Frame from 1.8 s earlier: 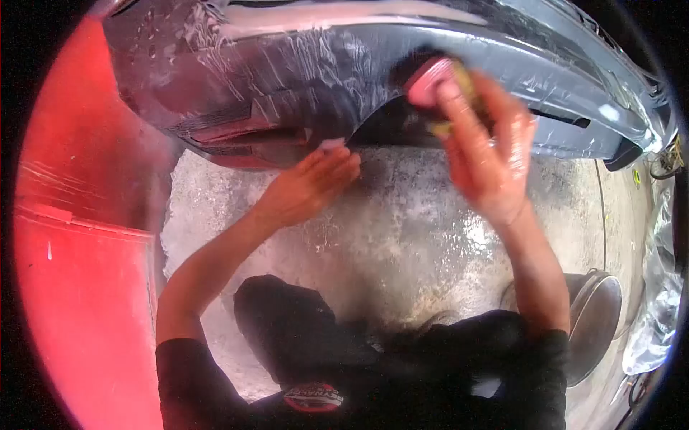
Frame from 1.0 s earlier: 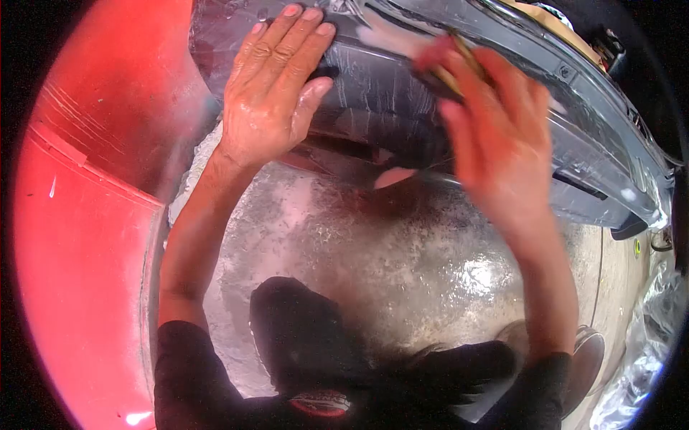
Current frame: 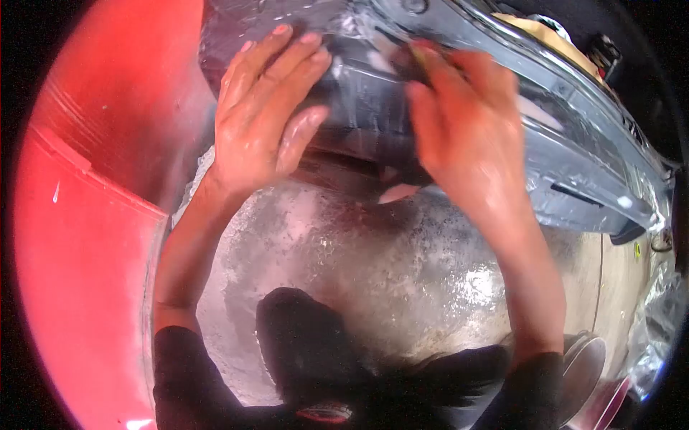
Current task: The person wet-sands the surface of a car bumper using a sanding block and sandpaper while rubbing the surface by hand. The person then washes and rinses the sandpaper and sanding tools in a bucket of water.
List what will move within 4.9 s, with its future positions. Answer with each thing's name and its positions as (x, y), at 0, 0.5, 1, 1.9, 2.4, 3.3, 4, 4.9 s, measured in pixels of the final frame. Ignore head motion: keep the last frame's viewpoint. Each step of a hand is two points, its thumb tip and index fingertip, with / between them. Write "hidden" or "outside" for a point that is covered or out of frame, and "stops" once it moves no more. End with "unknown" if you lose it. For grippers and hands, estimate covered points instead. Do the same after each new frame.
pink sanding block: (411, 58) (553, 114) (566, 111) hidden hidden (436, 169) (385, 193) hidden
dark sandpaper sheet: (411, 62) (556, 140) (571, 133) hidden hidden (452, 178) (396, 200) hidden
left hand: (325, 106)/(321, 57) (474, 146)/(448, 71) (450, 119)/(443, 68) (259, 67)/(243, 38) (326, 87)/(326, 50) (339, 239)/(358, 221) (324, 241)/(330, 227) (316, 220)/(325, 209)
right hand: (423, 92)/(425, 56) (552, 154)/(562, 124) (571, 149)/(578, 122) (444, 93)/(443, 89) (441, 102)/(446, 87) (439, 201)/(425, 178) (402, 209)/(379, 201) (397, 217)/(375, 206)

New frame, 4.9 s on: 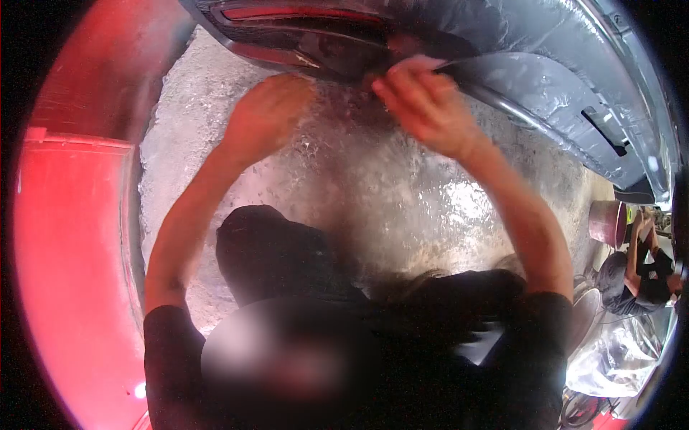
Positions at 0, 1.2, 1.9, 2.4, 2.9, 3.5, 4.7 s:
pink sanding block: hidden hidden (450, 103) (422, 81) (446, 60) (484, 46) (491, 99)
dark sandpaper sheet: hidden (445, 103) (449, 109) (421, 91) (442, 74) (475, 61) (497, 109)
left hand: (296, 108)/(308, 92) (424, 89)/(456, 67) (357, 140)/(375, 102) (449, 255)/(449, 224) (474, 270)/(479, 245) (489, 268)/(492, 243) (573, 61)/outside
right hand: (404, 103)/(378, 86) (453, 108)/(437, 106) (447, 122)/(438, 108) (417, 103)/(421, 81) (438, 88)/(442, 66) (467, 75)/(478, 49) (499, 121)/(492, 88)

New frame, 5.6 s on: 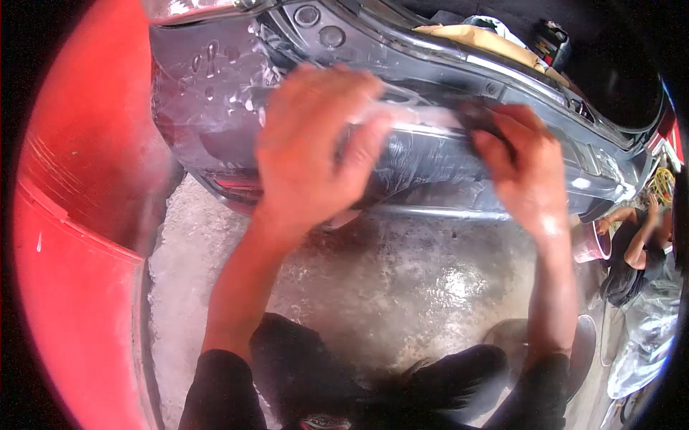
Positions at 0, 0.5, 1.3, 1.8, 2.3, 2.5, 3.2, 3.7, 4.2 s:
pink sanding block: (474, 114) (404, 94) (417, 91) (485, 111) (351, 97) (347, 107) (413, 102) (325, 95) (375, 106)
dark sandpaper sheet: (480, 120) (417, 100) (425, 97) (496, 119) (365, 103) (361, 115) (427, 110) (336, 103) (386, 117)
left hand: (376, 116)/(372, 81) (118, 132)/(144, 59) (257, 77)/(273, 46) (478, 242)/(485, 188) (438, 301)/(445, 285) (437, 304)/(444, 289) (433, 304)/(437, 293) (437, 299)/(440, 290) (433, 295)/(432, 286)
right hand: (487, 136)/(485, 115) (432, 122)/(429, 104) (434, 108)/(436, 97) (495, 132)/(497, 117) (380, 117)/(366, 98) (370, 128)/(365, 111) (420, 121)/(417, 103) (346, 116)/(333, 95) (381, 125)/(374, 104)

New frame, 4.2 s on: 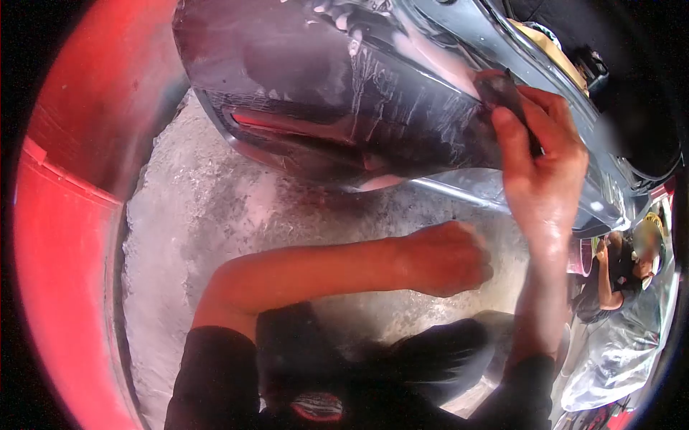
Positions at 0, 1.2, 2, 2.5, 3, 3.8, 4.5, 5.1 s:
pink sanding block: (495, 84) (572, 134) hidden hidden (579, 156) (437, 159) (444, 26) (468, 40)
dark sandpaper sheet: (504, 99) (575, 150) (442, 26) (447, 30) (582, 181) (449, 178) (449, 36) (473, 46)
left hand: (467, 282)/(467, 272) (436, 114)/(446, 47) unknown
right hand: (497, 105)/(493, 81) (573, 164)/(575, 144) (446, 36)/(449, 34) (455, 48)/(452, 42) (577, 197)/(582, 169) (442, 229)/(465, 158) (562, 116)/(562, 92) (548, 142)/(548, 120)

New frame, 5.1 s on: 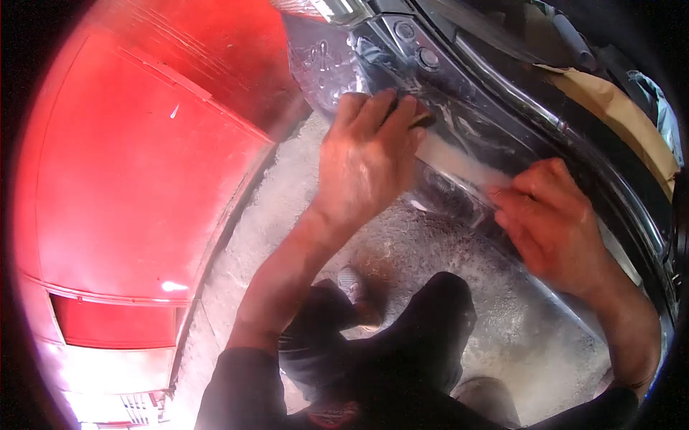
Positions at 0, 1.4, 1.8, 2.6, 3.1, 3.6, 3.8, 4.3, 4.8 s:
pink sanding block: (411, 114) (376, 105) (421, 133) (412, 102) (403, 113) (426, 107) (431, 139) (411, 110) (389, 110)
dark sandpaper sheet: (418, 118) (374, 105) (424, 136) (418, 105) (408, 114) (431, 110) (438, 143) (417, 112) (397, 75)
left hand: (416, 135)/(415, 104) (391, 117)/(406, 98) (412, 147)/(421, 123) (409, 115)/(417, 92) (396, 126)/(405, 101) (420, 119)/(426, 97) (426, 155)/(435, 131) (408, 129)/(415, 104) (391, 91)/(401, 68)
right hand: (509, 220)/(500, 195) (513, 226)/(508, 205) (513, 224)/(505, 203) (511, 226)/(505, 206) (513, 227)/(507, 208) (510, 223)/(500, 206) (512, 223)/(503, 204) (513, 227)/(503, 209) (513, 227)/(506, 209)

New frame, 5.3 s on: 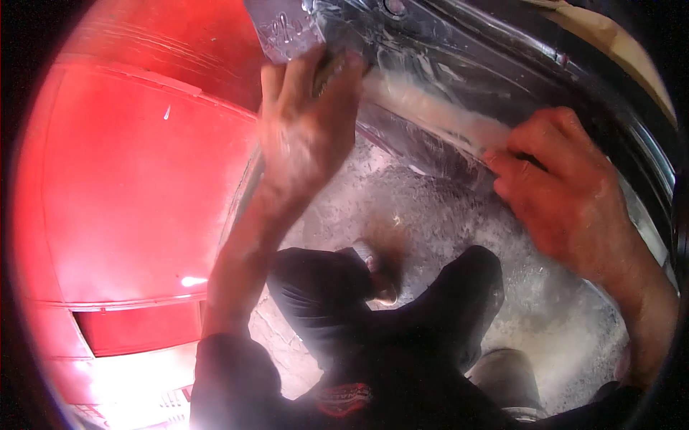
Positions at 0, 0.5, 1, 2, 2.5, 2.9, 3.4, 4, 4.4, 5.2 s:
pink sanding block: (327, 71) (363, 52) (372, 78) (239, 143) (294, 148) (342, 174) (426, 289) (501, 428) outside hidden
dark sandpaper sheet: (327, 73) (377, 56) (389, 85) (251, 134) (304, 146) (351, 176) (419, 225) (466, 290) (481, 385) hidden
left hand: (352, 82)/(363, 58) (369, 73)/(378, 48) (381, 98)/(385, 71) (255, 138)/(244, 121) (290, 148)/(297, 130) (348, 185)/(343, 154) (410, 219)/(424, 209) (453, 271)/(470, 281) (483, 381)/(489, 398) (535, 225)/(576, 200)
right hand: (518, 183)/(504, 161) (516, 183)/(498, 155) (518, 183)/(504, 158) (475, 223)/(462, 119) (292, 125)/(303, 53) (338, 196)/(359, 165) (426, 278)/(444, 241) outside (470, 376)/(511, 365) (501, 403)/(504, 395)

